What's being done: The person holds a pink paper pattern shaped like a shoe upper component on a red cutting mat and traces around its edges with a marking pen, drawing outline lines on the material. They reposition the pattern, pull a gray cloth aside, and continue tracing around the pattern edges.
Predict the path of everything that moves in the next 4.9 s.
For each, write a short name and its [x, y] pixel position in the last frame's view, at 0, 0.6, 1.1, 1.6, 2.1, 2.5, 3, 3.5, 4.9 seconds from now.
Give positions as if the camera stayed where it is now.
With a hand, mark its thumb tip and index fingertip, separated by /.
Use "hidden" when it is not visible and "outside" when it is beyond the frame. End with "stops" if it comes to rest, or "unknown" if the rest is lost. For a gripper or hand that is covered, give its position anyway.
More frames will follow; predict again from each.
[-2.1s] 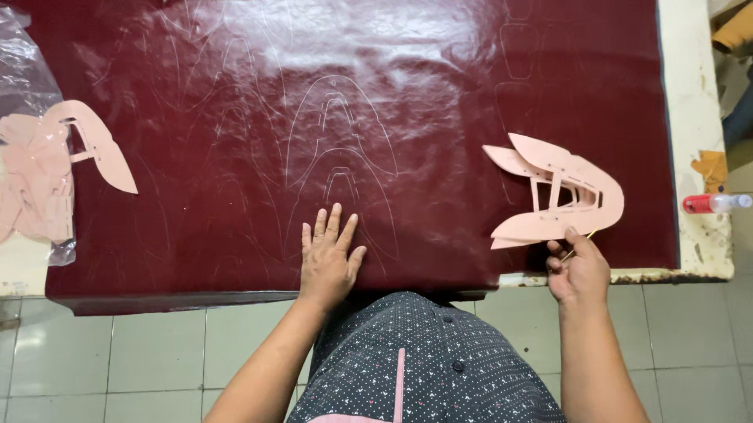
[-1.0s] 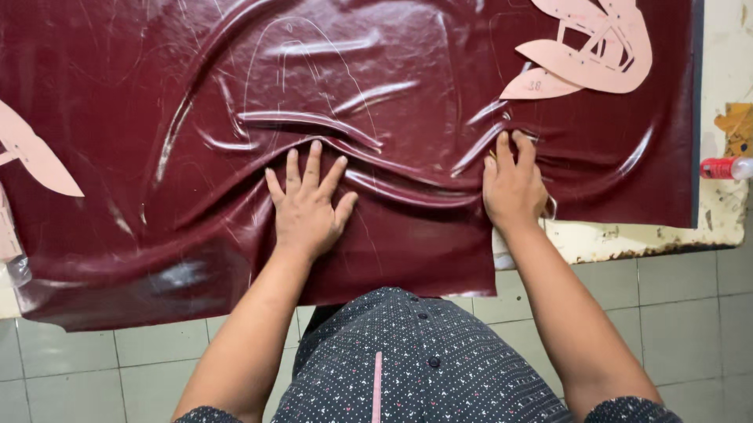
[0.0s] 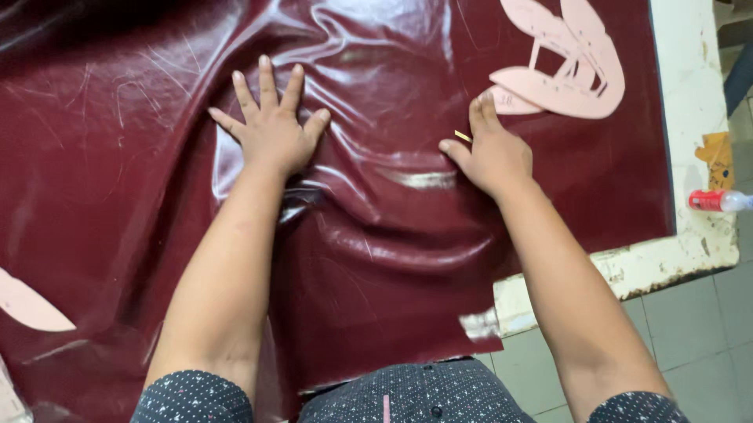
burgundy leather sheet: [347, 176] [331, 159] [342, 172] [341, 206] [343, 210] [343, 225] stops
pink shoe pattern marked 39: [567, 61] [555, 47] [587, 116] [595, 134] [598, 138] [580, 162] [453, 268] [421, 266] [429, 300]
pink shoe pattern marked 38: [535, 55] [519, 42] [567, 90] [578, 115] [577, 129] stops
thin yellow marking pen: [462, 136] hidden hidden [604, 161] hidden hidden hidden [469, 249] hidden
left hand: [329, 114]/[298, 65] [305, 72]/[273, 23] [380, 287]/[371, 251] [379, 337]/[357, 303] [398, 336]/[380, 298] [375, 337]/[351, 312] [372, 339]/[352, 315] [380, 344]/[365, 314] [385, 357]/[373, 333]
right hand: [443, 145]/[479, 94] [516, 90]/[542, 61] [557, 151]/[588, 124] [563, 177]/[600, 146] [603, 181]/[661, 152] [612, 206]/[615, 212] [519, 278]/[509, 268] [452, 274]/[458, 243] outside

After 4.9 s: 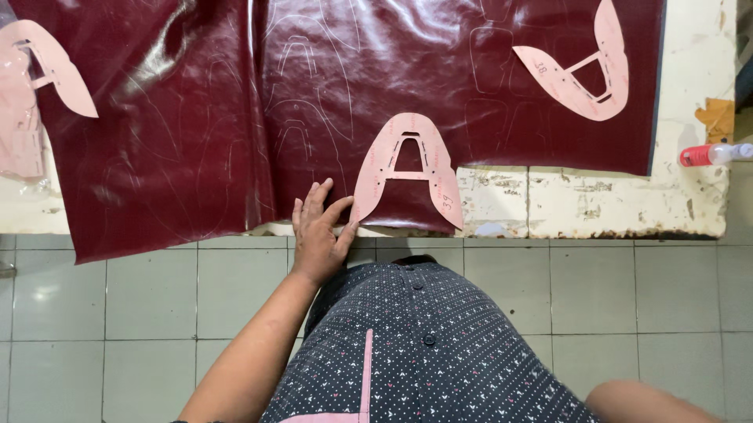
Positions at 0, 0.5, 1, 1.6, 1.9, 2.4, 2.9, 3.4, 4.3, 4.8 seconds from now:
right hand: outside/[592, 410] outside [479, 215]/[485, 201] [464, 228]/[469, 210] [462, 227]/[468, 210] [462, 229]/[467, 210] [460, 229]/[467, 209] [463, 226]/[469, 207] [464, 217]/[474, 194] [449, 216]/[472, 193]

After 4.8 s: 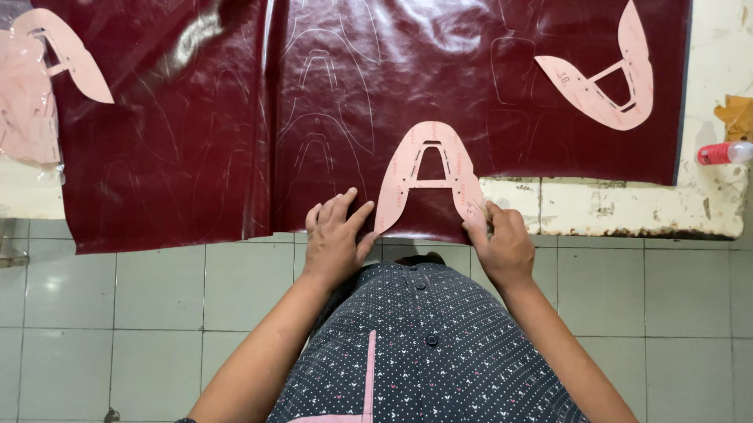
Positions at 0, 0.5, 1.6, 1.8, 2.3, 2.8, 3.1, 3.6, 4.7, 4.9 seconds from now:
pink shoe pattern marked 39: [431, 183] [427, 142] [433, 118] [431, 113] [435, 114] [431, 109] [428, 101] [433, 95] stops
thin yellow marking pen: hidden hidden hidden [491, 174] hidden hidden hidden hidden [508, 175] [508, 161]
left hand: [374, 236]/[369, 204] [372, 191]/[372, 167] [374, 178]/[374, 164] [372, 179]/[370, 157] [366, 176]/[365, 159] [365, 171]/[360, 161] [370, 170]/[366, 156] stops
right hand: [464, 228]/[489, 205] [469, 185]/[474, 171] [481, 182]/[488, 159] [481, 187]/[487, 160] [485, 198]/[483, 173] [484, 196]/[487, 174] [485, 195]/[487, 170] [487, 196]/[493, 169] [488, 175]/[492, 162] [485, 165]/[482, 163]

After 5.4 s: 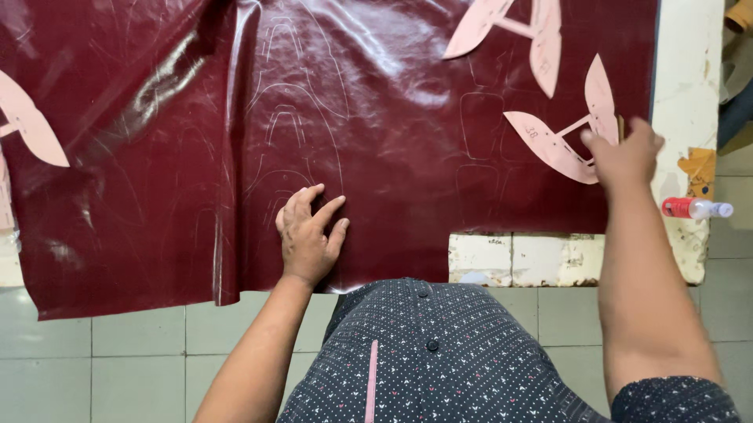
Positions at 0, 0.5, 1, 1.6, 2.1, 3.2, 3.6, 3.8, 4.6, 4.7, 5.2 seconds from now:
pink shoe pattern marked 38: [573, 127] [527, 182] [485, 166] [404, 183] [404, 166] [403, 168] [404, 168] [405, 169] [403, 171] [403, 174] [401, 177]
thin yellow marking pen: [621, 128] [582, 179] [571, 171] [466, 214] [467, 202] [473, 217] hidden hidden hidden hidden hidden
left hand: [346, 224]/[341, 201] [338, 221]/[330, 195] [336, 223]/[340, 202] [349, 220]/[352, 195] [343, 192]/[352, 175] [340, 191]/[352, 176] [348, 197]/[352, 173] [346, 196]/[353, 175] [341, 191]/[352, 178] [341, 191]/[352, 180] [336, 195]/[351, 183]
right hand: [579, 118]/[626, 103] [552, 189]/[572, 181] [534, 183]/[535, 176] [448, 225]/[458, 194] [461, 211]/[458, 183] [465, 219]/[459, 201] [468, 233]/[471, 218] [459, 240]/[466, 217] [459, 238]/[461, 221] stops

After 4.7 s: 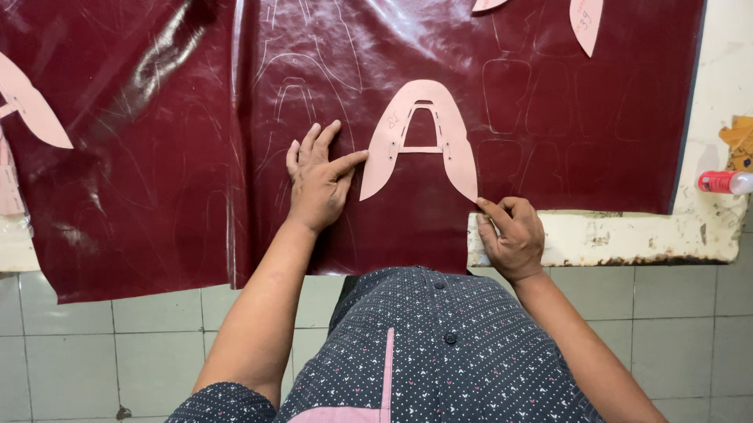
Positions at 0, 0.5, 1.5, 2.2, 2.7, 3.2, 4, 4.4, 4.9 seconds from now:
pink shoe pattern marked 39: [561, 5] [561, 5] [561, 5] outside outside [523, 32] [410, 196] [420, 181] [410, 173]
pink shoe pattern marked 38: [420, 149] [418, 153] [418, 154] [418, 153] [418, 157] [374, 147] [274, 118] [305, 118] [305, 118]
thin yellow marking pen: hidden hidden hidden [600, 19] [605, 40] [561, 69] hidden hidden hidden
left hand: [354, 169]/[366, 156] [349, 172]/[365, 160] [365, 177]/[354, 147] [374, 180]/[349, 142] [403, 224]/[398, 179] [364, 223]/[342, 183] [339, 160]/[315, 117] [365, 225]/[360, 195] [356, 214]/[355, 202]
right hand: [479, 218]/[480, 202] [478, 217]/[480, 204] [538, 137]/[550, 123] [566, 15]/[603, 2] [571, 38]/[596, 13] [539, 57]/[554, 41] [478, 197]/[480, 181] [480, 214]/[479, 202] [477, 211]/[479, 197]

